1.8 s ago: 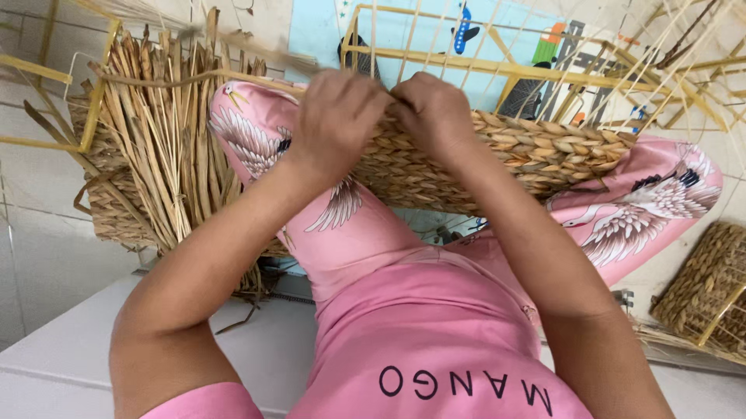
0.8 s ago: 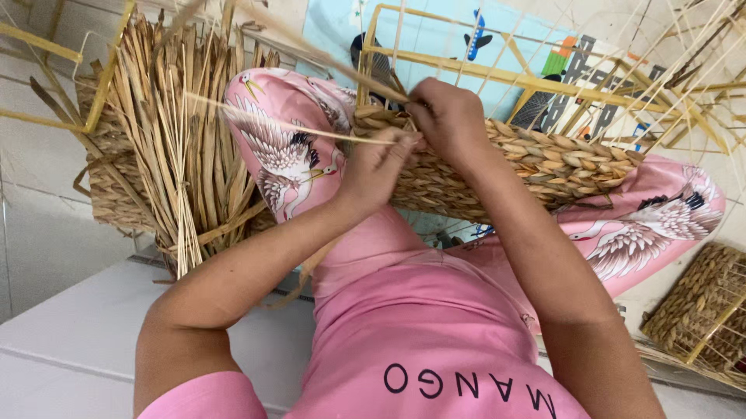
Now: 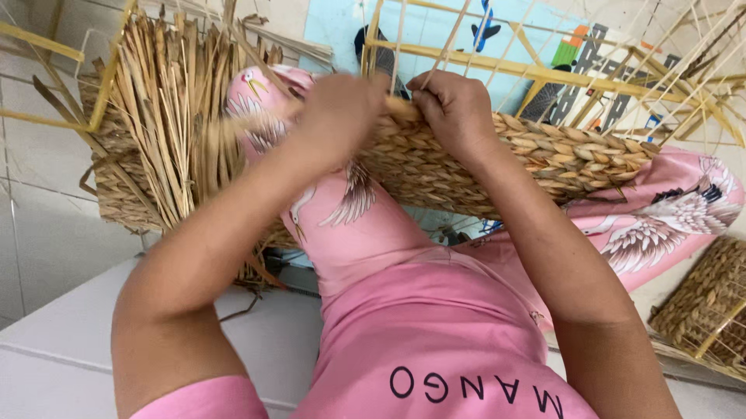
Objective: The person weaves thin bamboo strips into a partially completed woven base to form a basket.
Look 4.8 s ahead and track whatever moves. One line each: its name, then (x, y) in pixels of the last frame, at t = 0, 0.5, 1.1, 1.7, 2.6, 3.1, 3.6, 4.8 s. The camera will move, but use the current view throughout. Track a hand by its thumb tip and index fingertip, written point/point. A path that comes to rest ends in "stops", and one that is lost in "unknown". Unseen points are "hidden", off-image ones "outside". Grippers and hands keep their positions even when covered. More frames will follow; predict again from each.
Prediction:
dried tan weaving strip: (239, 130) (276, 47) (342, 49) (223, 58) (228, 86) (306, 45) (323, 46) (367, 18)
wide dried tan weaving strip: (259, 64) (306, 93) (361, 127) (364, 142) (205, 60) (198, 60) (339, 139) (342, 142)
left hand: (366, 109)/(372, 94) (364, 111)/(366, 88) (376, 92)/(377, 72) (360, 92)/(352, 83) (350, 89)/(338, 77) (332, 107)/(333, 91) (357, 54)/(365, 52) (358, 67)/(368, 62)
right hand: (416, 92)/(414, 82) (387, 101)/(401, 89) (398, 100)/(407, 91) (392, 100)/(388, 90) (379, 87)/(386, 69) (375, 90)/(382, 85) (375, 88)/(380, 85) (380, 106)/(378, 99)

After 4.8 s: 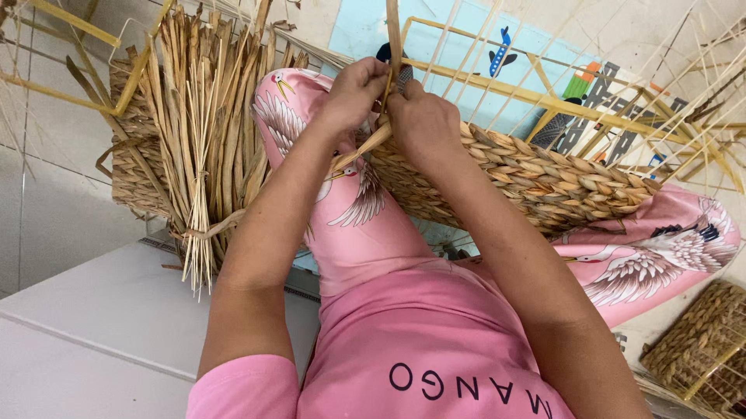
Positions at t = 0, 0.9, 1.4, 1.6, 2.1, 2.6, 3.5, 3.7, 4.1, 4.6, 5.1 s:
partly woven basket on yellow wire frame: (513, 161) (515, 158) (512, 158) (508, 158) (505, 159) (489, 161) (492, 161) (493, 162) (493, 162) (502, 155) (509, 162)
dried tan weaving strip: (394, 35) (332, 29) (328, 60) (298, 83) (346, 217) (359, 203) (365, 213) (360, 213) (337, 212) (337, 214) (355, 197)
wide dried tan weaving strip: (361, 149) (337, 157) (371, 137) (366, 139) (313, 179) (273, 61) (395, 81) (399, 31) (413, 70) (432, 122) (446, 183)
left hand: (381, 80)/(391, 75) (285, 20)/(284, 18) (366, 77)/(357, 70) (355, 88)/(355, 81) (391, 159)/(385, 152) (373, 93)/(374, 82) (383, 80)/(396, 75) (388, 81)/(402, 80) (390, 85)/(394, 79) (382, 81)/(385, 76) (405, 104)/(406, 96)
right hand: (400, 117)/(399, 111) (395, 106)/(395, 95) (401, 103)/(402, 80) (406, 106)/(406, 83) (393, 125)/(391, 114) (399, 123)/(395, 112) (418, 89)/(404, 76) (412, 88)/(410, 83) (380, 106)/(382, 98) (418, 232)/(401, 197) (497, 256)/(494, 247)

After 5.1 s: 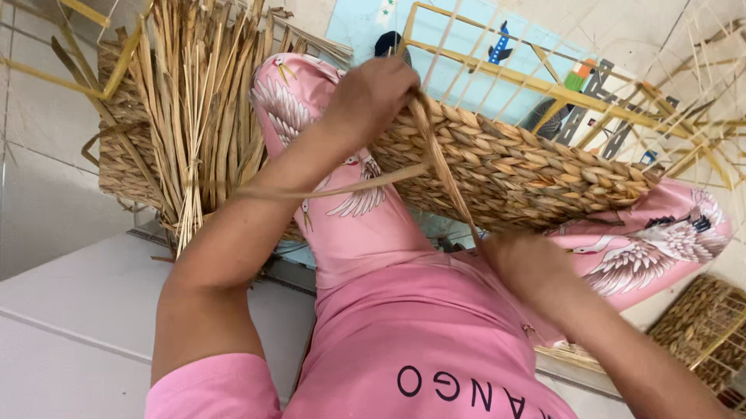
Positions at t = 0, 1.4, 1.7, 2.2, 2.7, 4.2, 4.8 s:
partly woven basket on yellow wire frame: (513, 154) (532, 159) (526, 158) (516, 155) (525, 155) stops
dried tan weaving strip: (356, 186) (521, 195) (548, 145) (573, 87) hidden (499, 119) (478, 116)
wide dried tan weaving strip: (446, 175) (423, 123) (445, 142) (471, 189) (429, 125) (594, 208) (602, 219)
left hand: (409, 92)/(411, 83) (421, 83)/(421, 76) (423, 79)/(423, 76) (416, 88)/(418, 84) (421, 83)/(424, 67) (438, 98)/(437, 98) (449, 111)/(454, 106)
right hand: (496, 248)/(493, 239) (428, 150)/(450, 82) (478, 136)/(548, 76) (532, 120)/(585, 82) (442, 113)/(448, 109) (520, 121)/(538, 105) (484, 139)/(493, 135)

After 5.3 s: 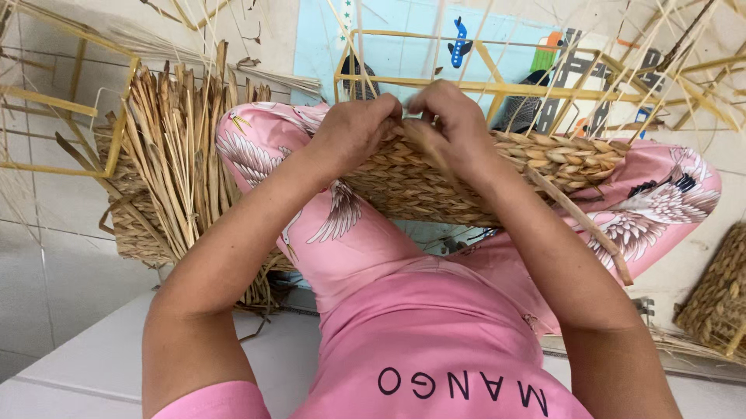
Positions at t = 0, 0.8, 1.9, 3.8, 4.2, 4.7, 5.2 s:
partly woven basket on yellow wire frame: (484, 151) (473, 152) (459, 143) (463, 149) (463, 149) (475, 151) (475, 150)
wide dried tan weaving strip: (571, 209) (431, 149) (418, 142) (487, 195) (487, 195) (431, 142) (412, 145)
long dried tan weaving strip: hidden hidden hidden (487, 96) (531, 121) (602, 162) (564, 143)
left hand: (394, 119)/(393, 110) (400, 112)/(400, 112) (236, 179)/(225, 175) (189, 205)/(181, 195) (446, 197)/(444, 156) (401, 106)/(397, 89) (397, 129)/(396, 127)
right hand: (408, 121)/(409, 102) (456, 130)/(462, 129) (440, 164)/(446, 157) (566, 36)/(573, 34) (559, 148)/(572, 134) (450, 134)/(450, 125) (405, 121)/(415, 118)

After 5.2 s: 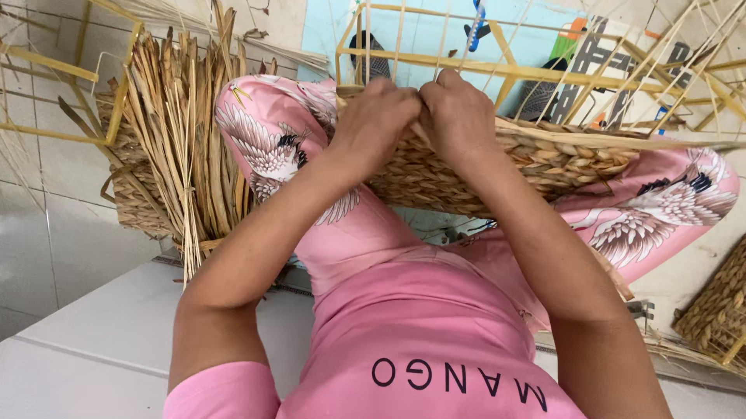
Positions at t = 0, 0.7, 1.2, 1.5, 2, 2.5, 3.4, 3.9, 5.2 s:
wide dried tan weaving strip: (422, 134) (553, 68) (507, 80) (608, 47) (585, 125) (545, 45) hidden hidden hidden
long dried tan weaving strip: (583, 140) (590, 141) (593, 181) (490, 169) (578, 173) (586, 110) (512, 103) (609, 117) hidden
left hand: (407, 116)/(406, 114) (433, 96)/(428, 91) (429, 98)/(431, 85) (436, 101)/(438, 99) (444, 98)/(448, 94) (454, 105)/(449, 95) (454, 106)/(454, 103) (469, 105)/(468, 97) (481, 101)/(476, 100)
right hand: (416, 108)/(427, 106) (468, 107)/(472, 105) (462, 114)/(444, 119) (514, 111)/(532, 80) (469, 158)/(484, 136) (466, 130)/(470, 125) (535, 103)/(549, 78) (484, 162)/(490, 147) (518, 120)/(532, 116)

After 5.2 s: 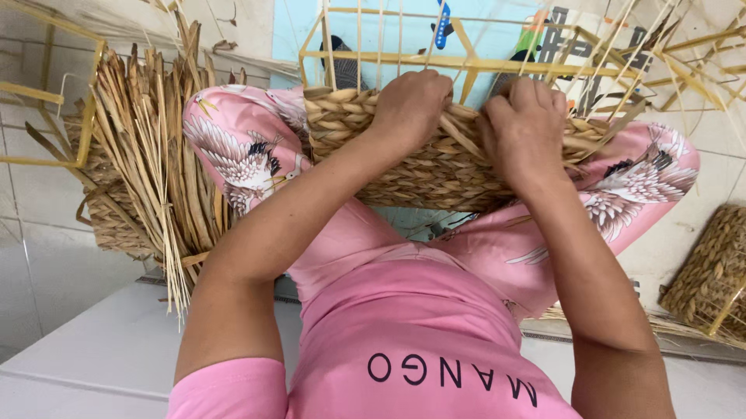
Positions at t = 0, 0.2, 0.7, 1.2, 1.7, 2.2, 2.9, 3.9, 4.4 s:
left hand: (445, 97)/(440, 97) (446, 97)/(451, 88) (464, 106)/(458, 94) (462, 101)/(455, 94) (449, 117)/(454, 110) (444, 102)/(444, 104) (445, 109)/(456, 71) (440, 109)/(432, 53) (442, 109)/(443, 95)
right hand: (481, 113)/(494, 108) (498, 113)/(497, 109) (498, 100)/(525, 75) (490, 124)/(499, 101) (481, 86)/(477, 85) (474, 85)/(475, 79) (481, 100)/(494, 98) (492, 94)/(503, 88) (542, 109)/(565, 103)

